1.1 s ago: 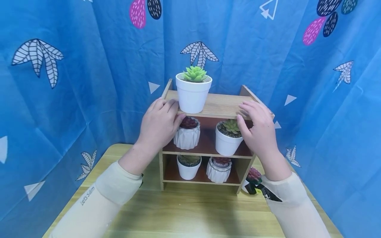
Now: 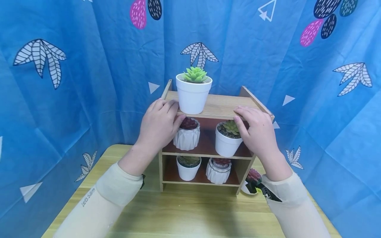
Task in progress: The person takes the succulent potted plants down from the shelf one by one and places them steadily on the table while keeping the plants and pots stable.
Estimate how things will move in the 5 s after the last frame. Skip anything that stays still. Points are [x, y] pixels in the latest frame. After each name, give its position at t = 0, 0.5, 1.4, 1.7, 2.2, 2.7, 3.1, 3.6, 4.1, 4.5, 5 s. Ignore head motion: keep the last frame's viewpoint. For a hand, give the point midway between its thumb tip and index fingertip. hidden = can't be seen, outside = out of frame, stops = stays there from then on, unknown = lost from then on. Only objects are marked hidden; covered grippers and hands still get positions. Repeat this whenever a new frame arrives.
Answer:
bright green succulent in white pot: [193, 92] [193, 92] [193, 92] [193, 92] [193, 91] [193, 91] [192, 91] [186, 93] [181, 97] [176, 100] [173, 110]
left hand: [179, 110] [180, 109] [181, 88] [184, 83] [187, 82] [188, 84] [187, 84] [181, 86] [176, 91] [172, 94] [169, 104]

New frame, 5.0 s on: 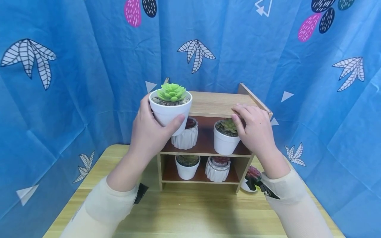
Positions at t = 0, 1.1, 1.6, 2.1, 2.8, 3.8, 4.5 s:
bright green succulent in white pot: [171, 109] [162, 133] [159, 142] [155, 150] [150, 158] [143, 162] [140, 163]
left hand: [166, 103] [157, 130] [154, 140] [151, 149] [145, 158] [139, 163] [136, 164]

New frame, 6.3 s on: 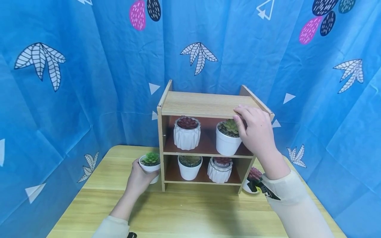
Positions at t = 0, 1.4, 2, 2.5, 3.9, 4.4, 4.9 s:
bright green succulent in white pot: [151, 166] [151, 170] [151, 171] [150, 173] stops
left hand: [147, 165] [148, 168] [147, 170] [146, 174] [144, 177] [143, 178] [141, 176]

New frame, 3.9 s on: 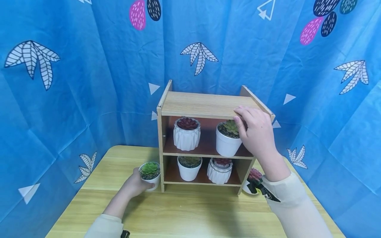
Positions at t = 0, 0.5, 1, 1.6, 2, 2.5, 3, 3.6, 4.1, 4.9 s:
left hand: [144, 178] [143, 179] [141, 177] [140, 168] [140, 156] [144, 144] [150, 133] [161, 119] [167, 112] [188, 109]

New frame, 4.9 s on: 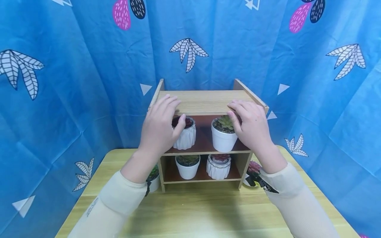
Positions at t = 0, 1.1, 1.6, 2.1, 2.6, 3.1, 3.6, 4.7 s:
right hand: [226, 108] [226, 109] [226, 109] [229, 108] [233, 114] [238, 120] [240, 127] [236, 131]

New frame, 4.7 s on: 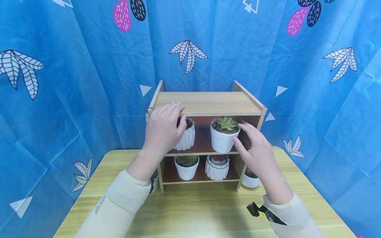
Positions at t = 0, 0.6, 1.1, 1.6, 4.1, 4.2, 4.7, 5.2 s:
yellow-green succulent in white pot: [225, 135] [225, 135] [225, 135] [226, 135] [259, 148] [262, 148] [270, 150] [275, 154]
right hand: [234, 132] [232, 130] [228, 130] [227, 131] [261, 146] [263, 146] [272, 149] [278, 154]

